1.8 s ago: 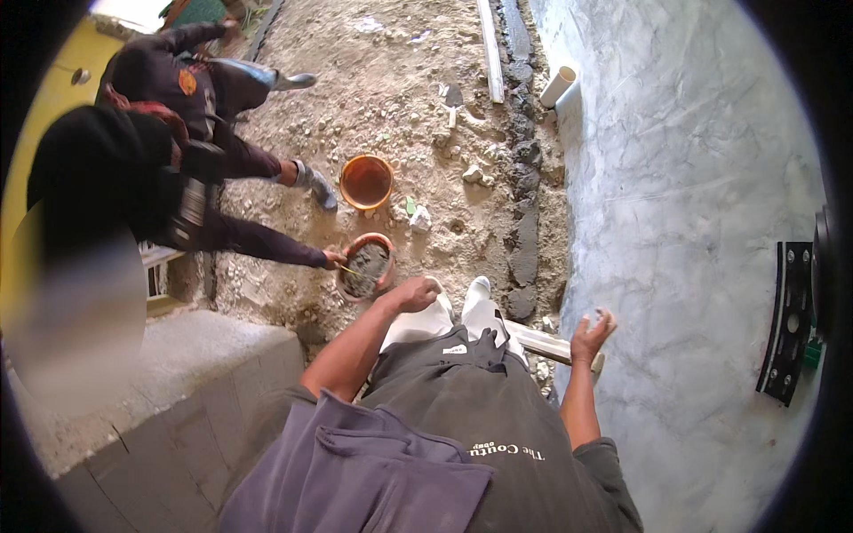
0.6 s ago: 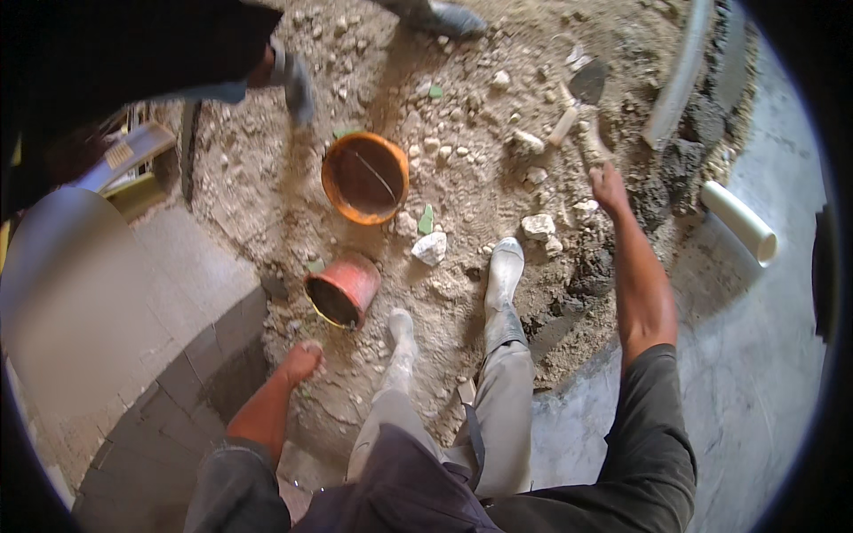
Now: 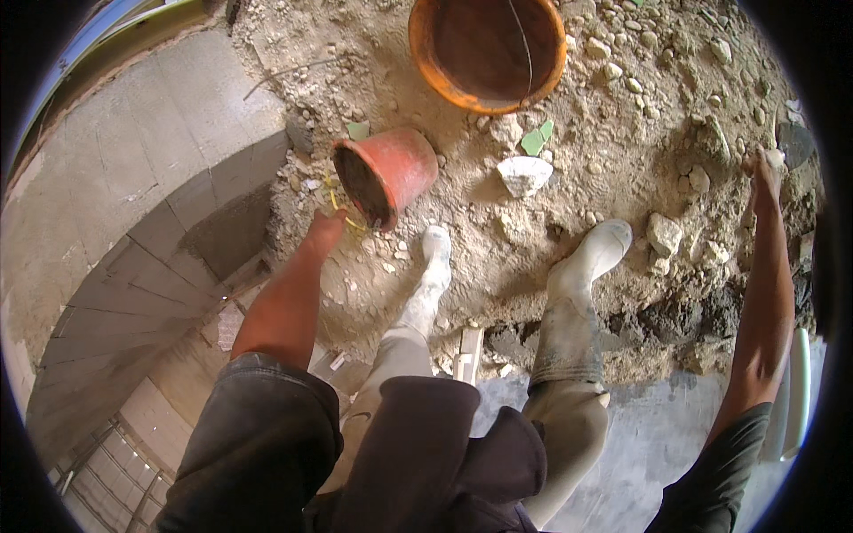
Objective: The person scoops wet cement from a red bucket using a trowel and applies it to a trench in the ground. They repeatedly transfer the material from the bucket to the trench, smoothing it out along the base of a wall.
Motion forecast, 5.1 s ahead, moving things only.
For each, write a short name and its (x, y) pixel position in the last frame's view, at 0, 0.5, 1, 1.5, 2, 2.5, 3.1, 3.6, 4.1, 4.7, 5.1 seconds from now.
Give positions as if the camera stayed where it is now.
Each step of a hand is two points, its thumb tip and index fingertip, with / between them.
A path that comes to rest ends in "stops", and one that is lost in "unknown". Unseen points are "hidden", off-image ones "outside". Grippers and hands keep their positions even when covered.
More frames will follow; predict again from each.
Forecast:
red cement bucket with yellow handle: (384, 176) (367, 180) (364, 210) (438, 302) (497, 320) (510, 308) (523, 294) stops
trowel with wooden handle: (786, 141) (707, 348) (405, 473) (396, 447) (422, 422) (495, 365) (474, 320) (467, 337) (468, 366) (627, 393) (649, 377)
left hand: (345, 210)/(316, 211) (348, 204)/(349, 203) (336, 251)/(340, 240) (416, 340)/(417, 330) (479, 368)/(473, 346) (533, 290)/(534, 274) (553, 245)/(562, 237) (506, 248)/(536, 230) (436, 261)/(460, 243) (393, 159)/(402, 138) (381, 149)/(389, 129)
right hand: (757, 148)/(760, 152) (656, 421)/(692, 384) (398, 482)/(414, 466) (370, 451)/(387, 440) (402, 419)/(422, 421) (472, 369)/(487, 375) (466, 319)/(479, 318) (456, 339)/(474, 331) (458, 366)/(474, 362) (602, 379)/(608, 387) (630, 370)/(634, 367)

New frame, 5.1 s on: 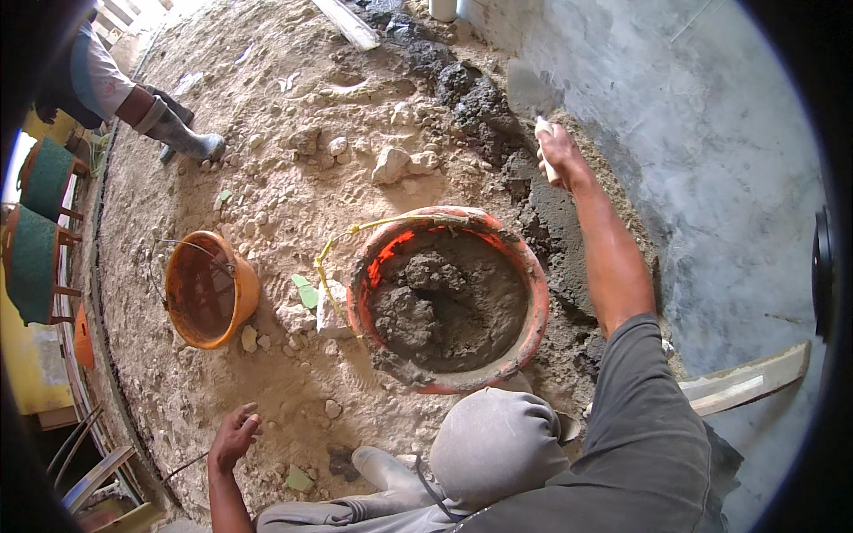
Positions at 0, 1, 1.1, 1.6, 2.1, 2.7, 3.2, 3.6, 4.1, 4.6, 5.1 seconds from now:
trowel with wooden handle: (536, 107) (536, 158) (554, 175) (525, 266) (479, 332) (544, 306) (576, 153) (544, 165) (579, 240) (538, 262) (482, 321)
left hand: (257, 418)/(255, 407) (259, 406)/(258, 392) (258, 408)/(258, 394) (267, 402)/(267, 385) (266, 407)/(265, 390) (264, 400)/(263, 385) (264, 400)/(264, 387) (276, 397)/(276, 385) (268, 393)/(268, 379) stops
right hand: (541, 133)/(547, 136) (544, 172)/(543, 187) (568, 186)/(568, 199) (568, 315)/(574, 296) (494, 351)/(504, 356) (590, 346)/(590, 345) (576, 198)/(589, 193) (550, 171)/(547, 189) (589, 258)/(584, 273) (581, 306)/(590, 292) (496, 352)/(513, 341)

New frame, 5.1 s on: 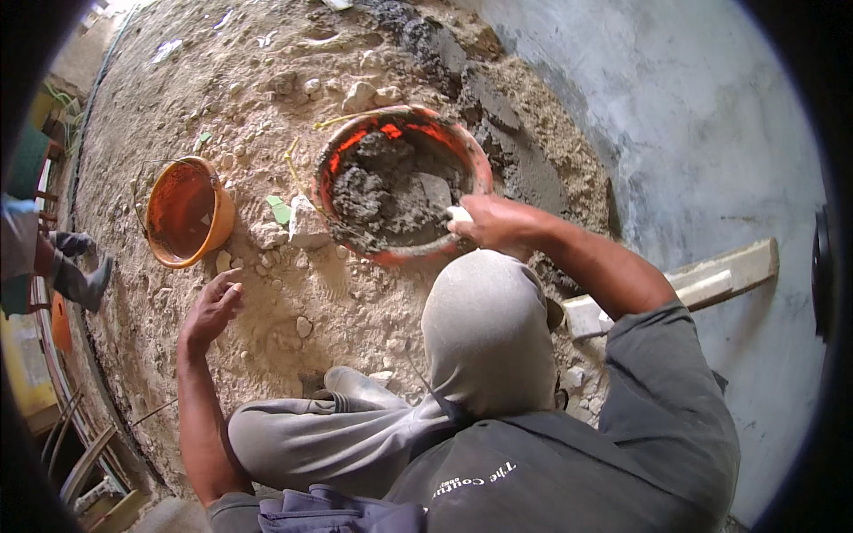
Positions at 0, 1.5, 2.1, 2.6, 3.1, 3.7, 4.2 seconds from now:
trowel with wooden handle: (441, 201) (550, 151) (544, 223) (516, 156) (525, 174) (457, 74) (428, 39)
left hand: (240, 288)/(243, 274) (235, 293)/(237, 282) (235, 298)/(238, 288) (234, 299)/(236, 289) (245, 292)/(246, 284) (242, 294)/(242, 288) (238, 320)/(237, 316)
right hand: (456, 226)/(472, 223) (558, 162)/(552, 177) (539, 239)/(537, 252) (515, 170)/(509, 187) (529, 191)/(514, 204) (456, 81)/(452, 94) (423, 49)/(418, 56)

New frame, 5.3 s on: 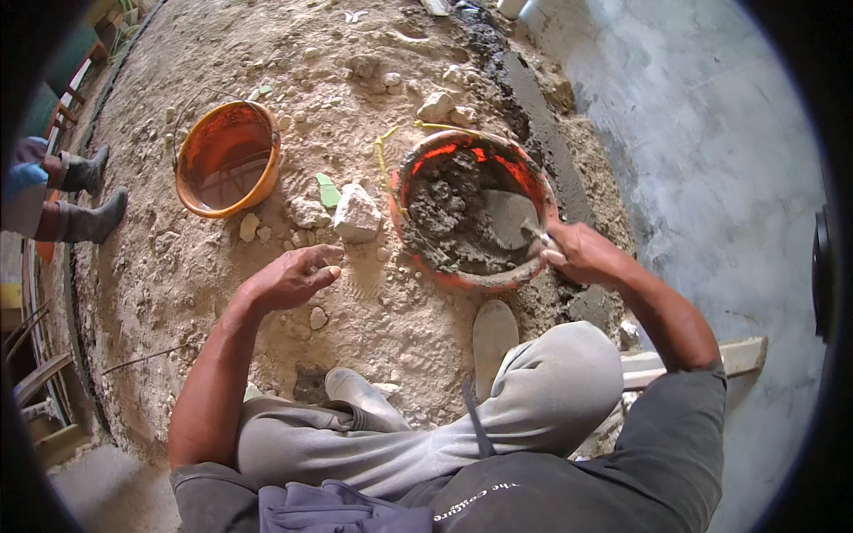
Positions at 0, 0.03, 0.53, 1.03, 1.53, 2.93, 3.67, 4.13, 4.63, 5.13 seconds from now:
red cement bucket with yellow handle: (473, 209) (473, 209) (473, 209) (473, 209) (473, 209) (473, 209) (473, 209) (473, 209) (477, 206) (379, 270)
trowel with wooden handle: (520, 224) (514, 228) (531, 235) (577, 109) (528, 38) (551, 211) (529, 22) (612, 140) (647, 307) (637, 290)
left hand: (343, 272)/(342, 253) (344, 270)/(343, 251) (348, 253)/(346, 242) (330, 245)/(327, 237) (262, 325)/(257, 319) (295, 266)/(292, 251) (263, 317)/(256, 305) (356, 193)/(344, 184) (517, 170)/(520, 179) (341, 184)/(353, 220)
right hand: (538, 252)/(548, 245) (531, 253)/(541, 248) (558, 258)/(561, 261) (596, 129)/(597, 137) (520, 62)/(529, 61) (596, 239)/(593, 244) (512, 39)/(520, 36) (605, 176)/(603, 178) (623, 360)/(626, 356) (619, 329)/(618, 330)

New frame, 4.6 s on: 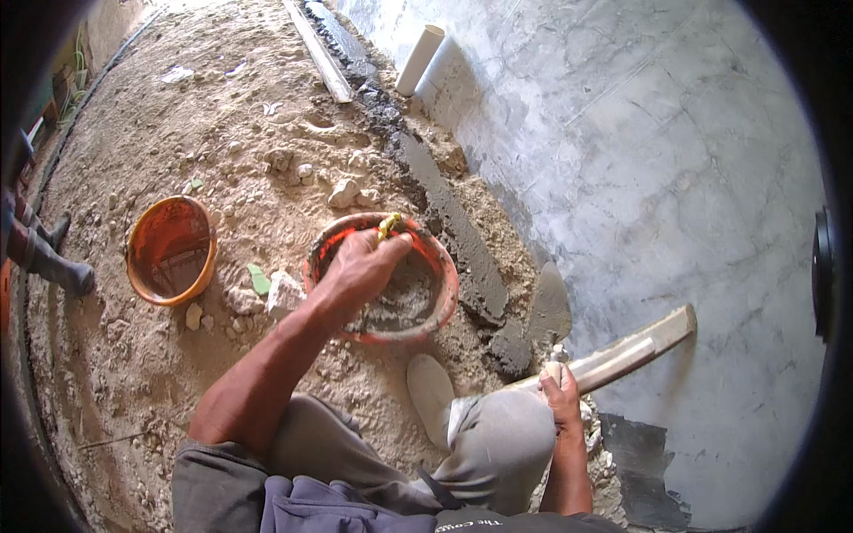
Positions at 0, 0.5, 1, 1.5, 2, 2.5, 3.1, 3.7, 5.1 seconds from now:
red cement bucket with yellow handle: (381, 277) (307, 342) (286, 332) (293, 341) (295, 338) (287, 343) (288, 336) (294, 337) (290, 346)
trowel with wooden handle: (552, 324) (536, 312) (412, 181) (399, 146) (384, 120) (362, 100) (362, 91) (393, 129) (317, 270)
left hand: (401, 243)/(406, 249) (273, 272)/(283, 298) (207, 262)/(217, 282) (201, 293)/(209, 300) (203, 307)/(203, 311) (205, 326)/(194, 327) (209, 316)/(201, 320) (205, 305)/(201, 312) (199, 359)/(194, 353)
right hand: (543, 374)/(546, 370) (528, 349)/(529, 350) (416, 183)/(414, 198) (384, 144)/(383, 153) (355, 123)/(356, 132) (339, 101)/(337, 109) (349, 97)/(349, 102) (391, 138)/(393, 145) (368, 228)/(347, 233)

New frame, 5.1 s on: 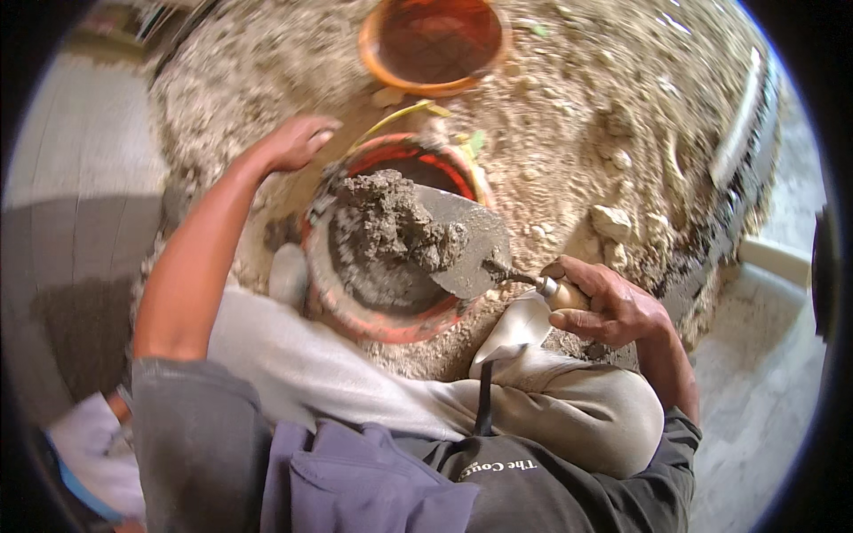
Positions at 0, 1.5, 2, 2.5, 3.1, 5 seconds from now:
red cement bucket with yellow handle: (397, 240) (397, 240) (397, 240) (403, 247) (375, 255) (255, 532)
trowel with wooden handle: (477, 259) (749, 204) (733, 248) (699, 351) hidden (159, 10)
left hand: (327, 137)/(335, 127) (253, 157)/(257, 154) (261, 157)/(263, 149) (403, 135)/(407, 113) (310, 377)/(302, 343) (177, 527)/(187, 525)
right hand: (555, 321)/(547, 281) (746, 217)/(740, 224) (729, 258)/(723, 267) (666, 379)/(669, 383) (631, 530)/(633, 523) (131, 72)/(195, 8)

